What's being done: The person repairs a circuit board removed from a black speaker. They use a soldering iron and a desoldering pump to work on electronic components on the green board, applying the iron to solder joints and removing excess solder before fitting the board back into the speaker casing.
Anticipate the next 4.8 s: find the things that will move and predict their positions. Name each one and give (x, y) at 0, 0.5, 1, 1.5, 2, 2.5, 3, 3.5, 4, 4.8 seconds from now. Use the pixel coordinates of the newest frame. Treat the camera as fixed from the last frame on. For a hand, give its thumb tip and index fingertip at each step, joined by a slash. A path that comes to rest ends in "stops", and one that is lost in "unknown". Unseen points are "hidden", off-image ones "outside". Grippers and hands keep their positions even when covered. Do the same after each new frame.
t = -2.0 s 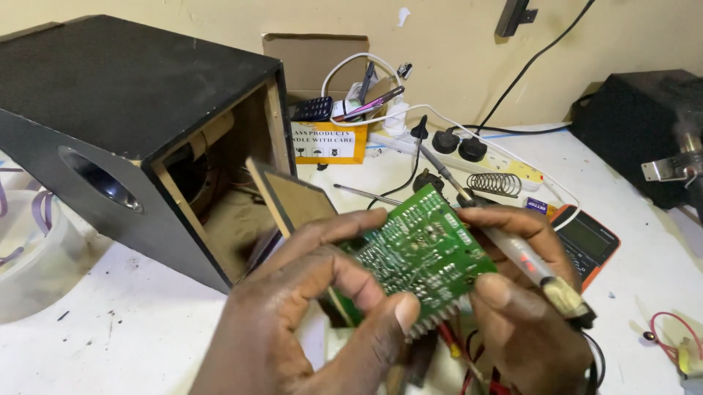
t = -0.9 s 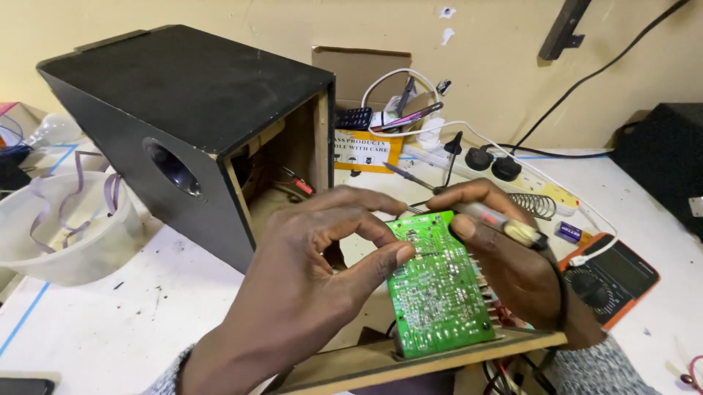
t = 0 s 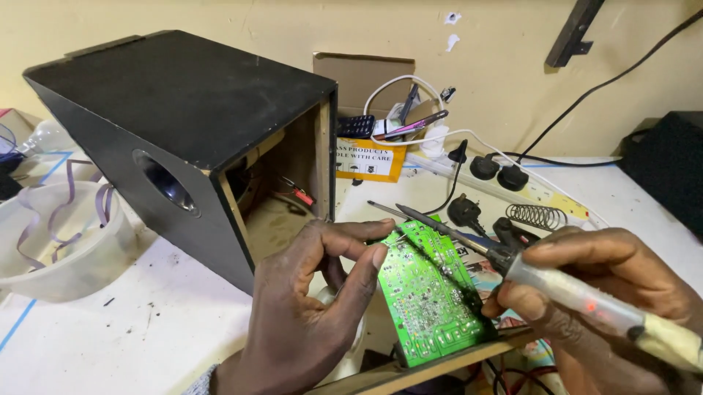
green circuit board attached to wooden panel: (431, 292) (441, 302) (450, 307) (448, 310) stops
soldering iron: (527, 272) (569, 301) (580, 305) (578, 316) (576, 319) (572, 320) (570, 322) (570, 321) (578, 317) (570, 320)
left hand: (380, 251)/(369, 266) (386, 268)/(365, 291) (405, 278)/(385, 302) (404, 282)/(384, 307) (403, 281)/(383, 303) (404, 280)/(382, 300) (404, 282)/(386, 302) (405, 281)/(386, 301) (407, 277)/(392, 300) (406, 275)/(391, 300)
right hand: (519, 297)/(544, 256) (626, 301)/(571, 324) (583, 347)/(583, 328) (601, 363)/(606, 319) (604, 351)/(598, 327) (605, 357)/(589, 343) (614, 340)/(581, 339) (592, 355)/(582, 345) (610, 324)/(589, 338) (600, 341)/(579, 343)

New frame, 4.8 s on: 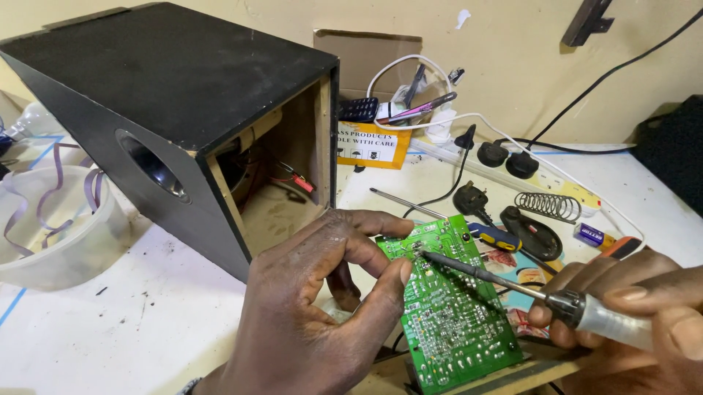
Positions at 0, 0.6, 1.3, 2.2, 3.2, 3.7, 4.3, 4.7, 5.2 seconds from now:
left hand: (405, 262)/(389, 288) (405, 261)/(392, 287) (406, 262)/(390, 289) (411, 258)/(398, 280) (414, 255)/(395, 278) (412, 255)/(397, 276) (414, 255)/(402, 273) (415, 254)/(399, 275) (411, 253)/(396, 278)
right hand: (608, 332)/(584, 333) (591, 352)/(587, 329) (608, 340)/(600, 335) (620, 345)/(618, 308) (594, 355)/(591, 340) (596, 350)/(592, 328) (659, 325)/(598, 330) (603, 354)/(597, 338) (612, 336)/(588, 330)

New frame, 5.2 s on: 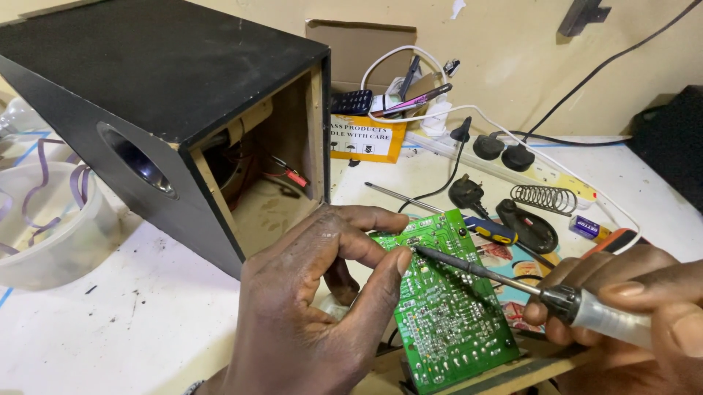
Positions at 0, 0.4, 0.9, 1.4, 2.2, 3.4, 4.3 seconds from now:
soldering iron: (570, 305) (572, 305) (587, 302) (581, 309) (572, 309) (603, 311) (584, 317)
right hand: (608, 331)/(583, 325) (596, 344)/(578, 336) (635, 322)/(624, 297) (604, 350)/(595, 334) (604, 358)/(609, 305) (647, 315)/(609, 340) (613, 346)/(594, 340)

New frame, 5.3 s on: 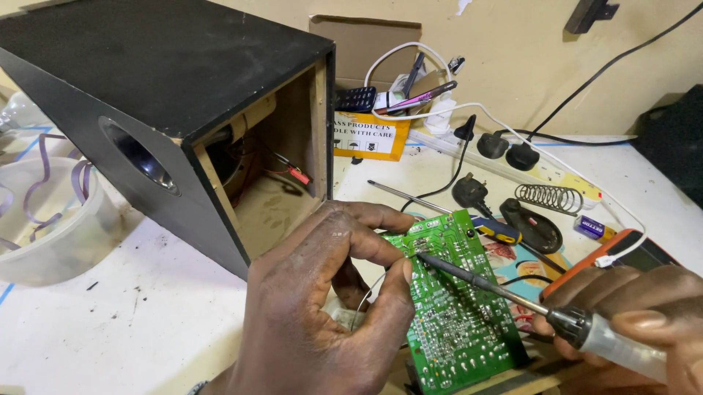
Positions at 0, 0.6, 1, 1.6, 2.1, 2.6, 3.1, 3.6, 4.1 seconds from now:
green circuit board attached to wooden panel: (457, 301) (461, 301) (460, 307) (462, 282) (384, 309) (386, 391) (411, 394) (430, 394) (463, 383)
soldering iron: (580, 327) (657, 298) (598, 255) (624, 258) (635, 238) (502, 284) (515, 283) (515, 284) (532, 291)
white spool of solder wire: (343, 314) (350, 314) (355, 343) (308, 341) stops
left hand: (402, 260)/(396, 273) (403, 257)/(391, 278) (398, 259)/(388, 276) (293, 378)/(350, 319) (169, 354)/(200, 311) outside/(148, 333) (105, 388)/(111, 325) outside/(125, 332) outside/(147, 345)
right hand: (602, 364)/(583, 360) (650, 350)/(645, 323) (632, 326)/(588, 266) (639, 263)/(603, 243) (673, 267)/(625, 226) (471, 380)/(500, 290) (501, 382)/(517, 298) (513, 359)/(526, 305) (535, 378)/(536, 310)

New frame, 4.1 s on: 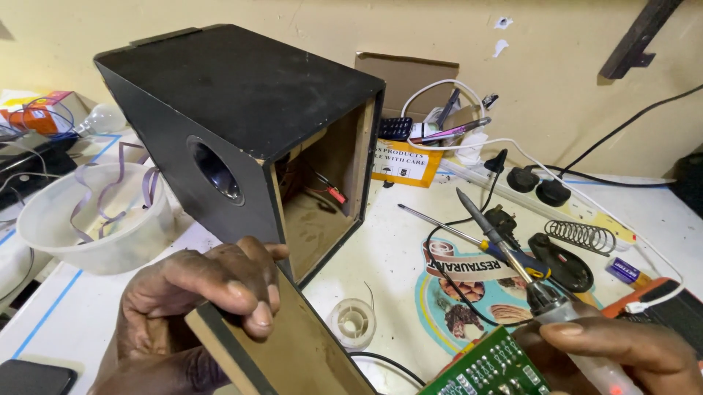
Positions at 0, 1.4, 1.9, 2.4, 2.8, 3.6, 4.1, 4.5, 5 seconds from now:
green circuit board attached to wooden panel: (485, 375) (432, 339) (525, 333) (479, 346) (476, 349) (435, 325) (440, 324) (440, 325) (434, 327)
soldering iron: (552, 307) (520, 271) (591, 264) (551, 254) (545, 244) (491, 269) (501, 269) stops
left hand: (203, 360)/(244, 300) (249, 308)/(245, 247) (279, 269)/(249, 218) (329, 392)/(315, 337) (362, 354)/(326, 218) (319, 373)/(344, 315) (295, 332)/(349, 355) (305, 369)/(346, 358) (259, 384)/(326, 357)
right hand: (552, 388)/(556, 326) (502, 344)/(512, 267) (601, 307)/(597, 252) (571, 331)/(560, 263) (590, 319)/(550, 246) (506, 281)/(484, 254) (500, 304)/(495, 257) stops

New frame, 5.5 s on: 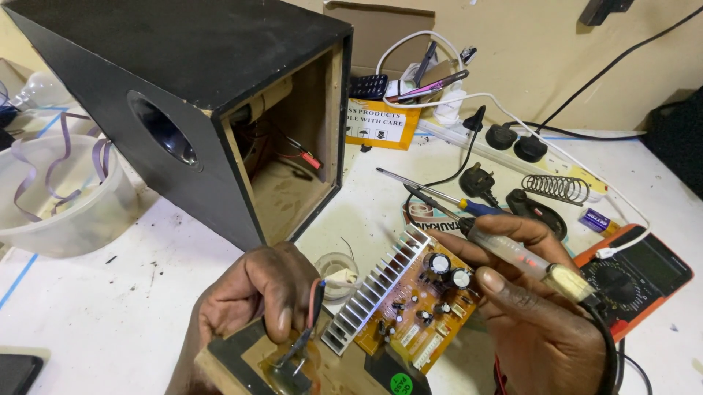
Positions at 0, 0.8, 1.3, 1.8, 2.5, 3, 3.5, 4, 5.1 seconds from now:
green circuit board attached to wooden panel: (414, 304) (415, 305) (410, 297) (403, 300) (406, 297) (402, 294) (408, 299) (404, 299) (414, 305)
soldering iron: (485, 237) (486, 237) (483, 234) (462, 242) (456, 241) (455, 239) (457, 246) stops
left hand: (226, 354)/(292, 329) (213, 372)/(295, 331) (219, 370)/(296, 331) (248, 389)/(304, 322) (249, 387)/(309, 322) (234, 382)/(302, 320) (263, 389)/(305, 326) (260, 371)/(307, 328) outside/(321, 339)
right hand: (489, 272)/(480, 226) (490, 269)/(478, 227) (466, 296)/(475, 221) (438, 297)/(449, 230) (412, 313)/(439, 225) (421, 306)/(441, 223) (402, 315)/(433, 232) (401, 316)/(431, 231) (404, 301)/(439, 235)

